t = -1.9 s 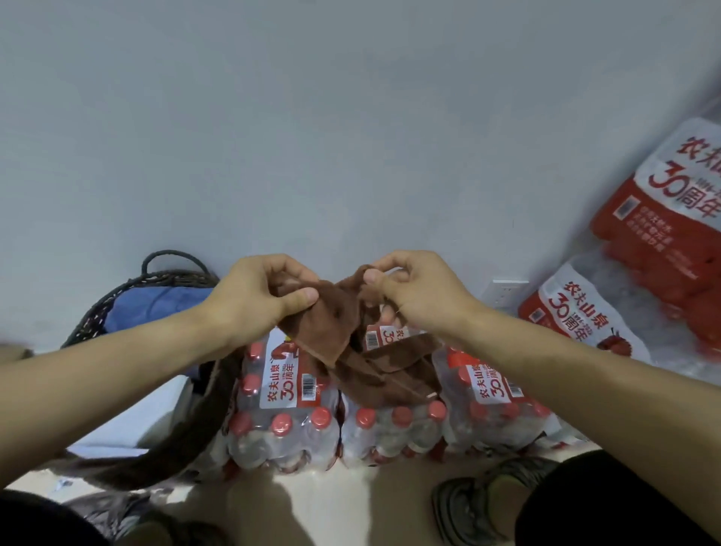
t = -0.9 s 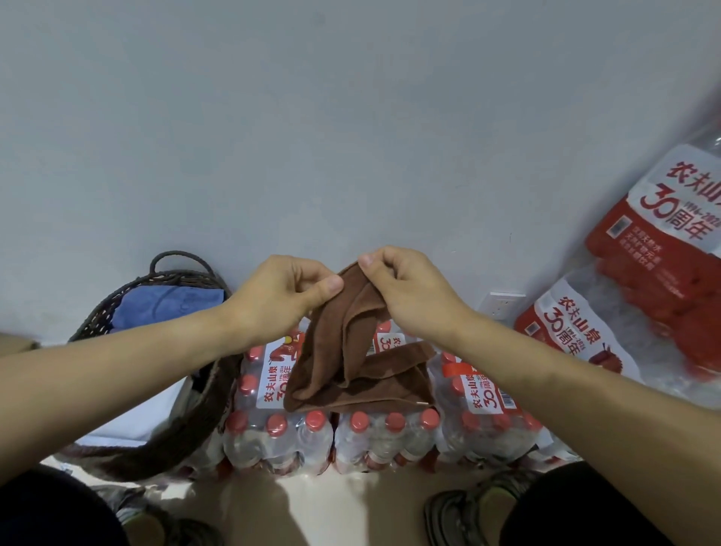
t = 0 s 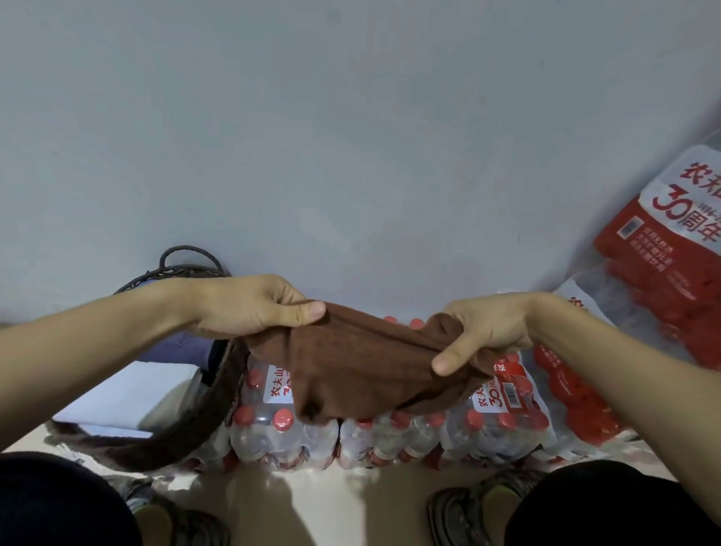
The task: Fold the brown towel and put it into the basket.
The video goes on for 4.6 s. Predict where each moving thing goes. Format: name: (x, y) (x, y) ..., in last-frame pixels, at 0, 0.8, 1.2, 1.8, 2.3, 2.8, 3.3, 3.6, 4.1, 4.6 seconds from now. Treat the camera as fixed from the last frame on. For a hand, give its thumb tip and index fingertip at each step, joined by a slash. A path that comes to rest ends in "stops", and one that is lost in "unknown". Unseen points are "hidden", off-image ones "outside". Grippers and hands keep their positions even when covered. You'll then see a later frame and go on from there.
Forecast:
brown towel: (366, 362) (369, 385) (373, 393) (356, 379) (350, 372) (350, 371) (349, 378) (349, 381) (361, 366) (354, 367)
left hand: (327, 314)/(318, 354) (298, 354)/(304, 373) (308, 363)/(315, 381) (295, 323)/(294, 333) (291, 327)/(269, 328) (285, 405)/(258, 412) (306, 452)/(297, 461) (280, 436)/(280, 448) (299, 346)/(277, 332) (320, 439)/(302, 453)
right hand: (442, 378)/(424, 373) (427, 390)/(405, 370) (430, 381)/(405, 361) (427, 328)/(420, 335) (421, 320)/(430, 326) (418, 407)/(433, 404) (392, 441)/(405, 455) (406, 426)/(412, 438) (441, 339)/(445, 350) (366, 427)/(375, 411)

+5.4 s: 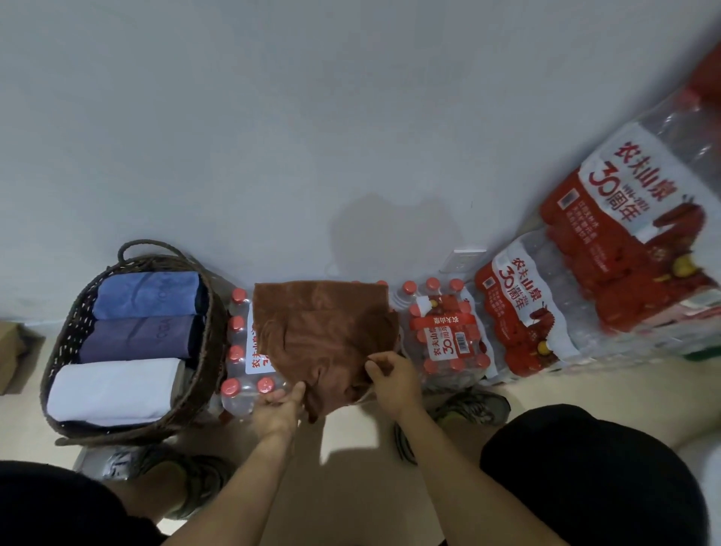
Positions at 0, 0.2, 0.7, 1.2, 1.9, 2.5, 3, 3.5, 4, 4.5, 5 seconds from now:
brown towel: (324, 340) (324, 339) (325, 335) (324, 324) (323, 319) (325, 323) (327, 349) (327, 360) (319, 338) stops
left hand: (305, 386)/(293, 394) (304, 384)/(300, 394) (308, 365)/(298, 381) (318, 357)/(303, 346) (319, 352)/(319, 342) (284, 302)/(282, 329) (260, 292)/(246, 332) (269, 367)/(264, 354) (247, 290)/(236, 294) (254, 285)/(258, 285) (264, 293)/(270, 280)
right hand: (369, 362)/(368, 358) (368, 363)/(366, 360) (345, 376)/(348, 365) (325, 368)/(331, 365) (321, 372)/(326, 359) (323, 380)/(326, 368) (396, 439)/(386, 421) (428, 405)/(425, 402) (396, 290)/(389, 292) (381, 289)/(382, 294) (379, 293)/(390, 285)

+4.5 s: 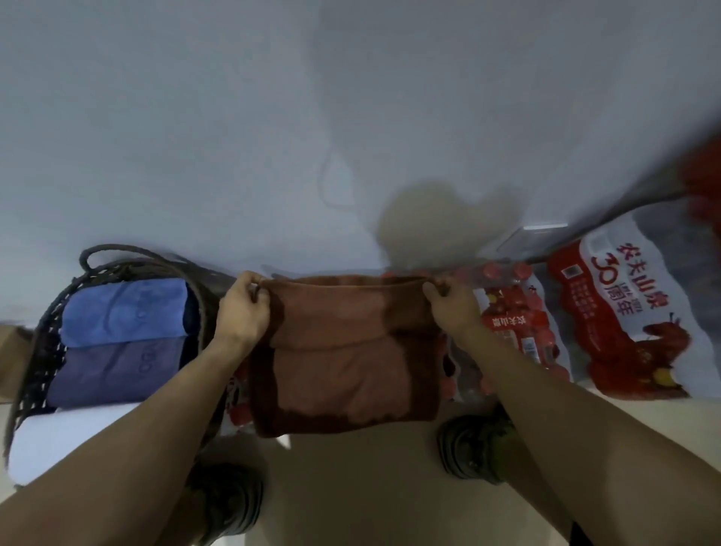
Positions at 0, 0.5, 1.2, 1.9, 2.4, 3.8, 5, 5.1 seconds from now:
brown towel: (345, 353) (347, 354) (348, 352) (349, 356) (350, 358) (333, 364) (370, 361) (367, 362)
left hand: (261, 288)/(266, 287) (274, 294)/(282, 275) (279, 289)/(263, 311) (299, 295)/(293, 293) (305, 352)/(288, 352) (277, 470)/(274, 474) (406, 327)/(416, 288) (405, 327)/(416, 289)
right hand: (424, 283)/(424, 289) (420, 287)/(434, 275) (432, 287)/(440, 279) (317, 294)/(314, 266) (315, 266)/(314, 270) (268, 288)/(266, 286) (418, 388)/(443, 384) (423, 393)/(447, 391)

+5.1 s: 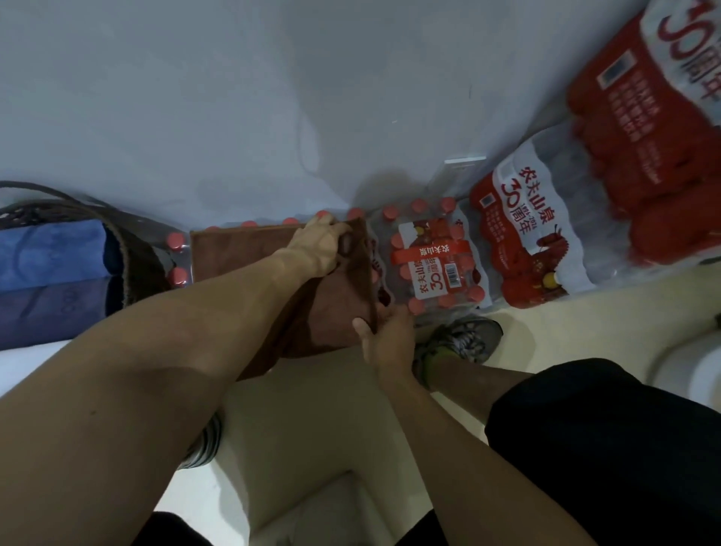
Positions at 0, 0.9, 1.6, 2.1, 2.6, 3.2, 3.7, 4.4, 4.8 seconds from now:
brown towel: (304, 295) (300, 306) (305, 303) (293, 295) (295, 303) (298, 315) (293, 310) (296, 301) (299, 313)
left hand: (338, 261)/(348, 225) (330, 246)/(345, 229) (332, 265)/(336, 235) (256, 376)/(226, 382) (222, 367)/(225, 372) (206, 383)/(196, 379) (204, 408)/(211, 362) (191, 330)/(209, 344) (203, 312)/(211, 328)
right hand: (356, 317)/(379, 315) (383, 327)/(396, 341) (365, 348)/(374, 351) (369, 337)/(375, 341) (374, 333)/(379, 341) (388, 337)/(401, 351) (393, 343)/(382, 314) (405, 287)/(401, 296) (376, 273)/(377, 280)

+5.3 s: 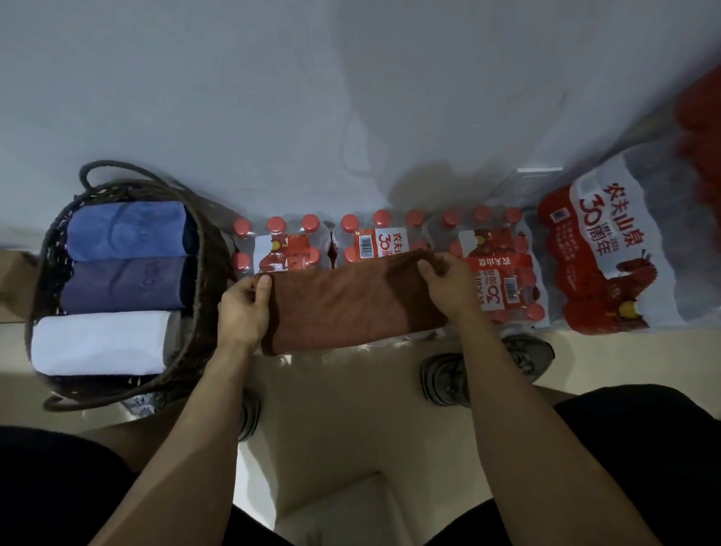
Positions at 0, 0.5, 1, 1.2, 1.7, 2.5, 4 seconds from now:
brown towel: (350, 303) (350, 311) (351, 312) (351, 310) (365, 305) (346, 307) (359, 282)
left hand: (265, 276)/(270, 291) (274, 306)/(251, 299) (279, 303)/(266, 305) (277, 288)/(266, 305) (297, 294)/(286, 278) (316, 311)/(319, 291) (361, 302)/(353, 261)
right hand: (420, 259)/(421, 265) (423, 285)/(437, 285) (412, 282)/(421, 280) (419, 272)/(415, 278) (438, 270)/(441, 287) (363, 261)/(375, 263) (372, 308)/(363, 276)

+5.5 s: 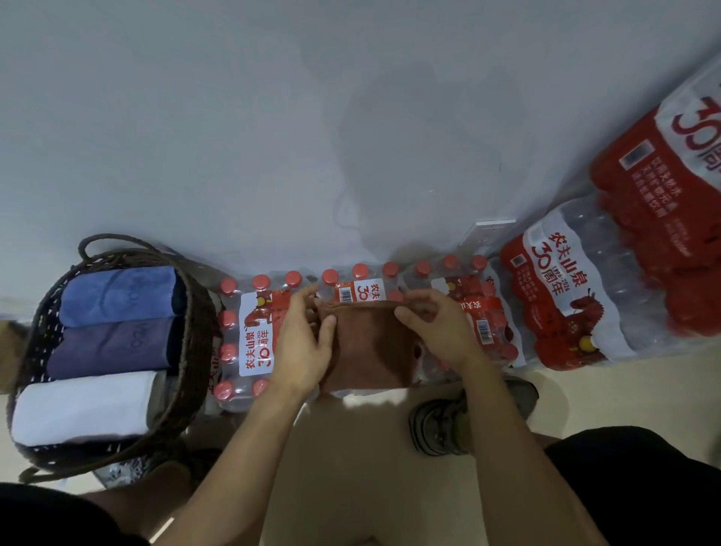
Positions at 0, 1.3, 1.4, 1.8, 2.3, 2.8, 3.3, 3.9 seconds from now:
brown towel: (367, 347) (361, 352) (359, 352) (363, 359) (368, 370) (229, 326) (107, 266) (100, 278)
left hand: (332, 317)/(321, 286) (328, 338)/(323, 344) (327, 339)/(321, 346) (353, 361)/(347, 348) (360, 377)/(350, 363) (204, 290)/(223, 285) (55, 265)/(48, 250) (68, 290)/(59, 267)
right hand: (396, 311)/(401, 297) (386, 349)/(385, 338) (383, 341)/(384, 329) (389, 331)/(400, 334) (390, 355)/(390, 349) (251, 325)/(251, 301) (136, 250)/(175, 245) (123, 250)/(142, 237)

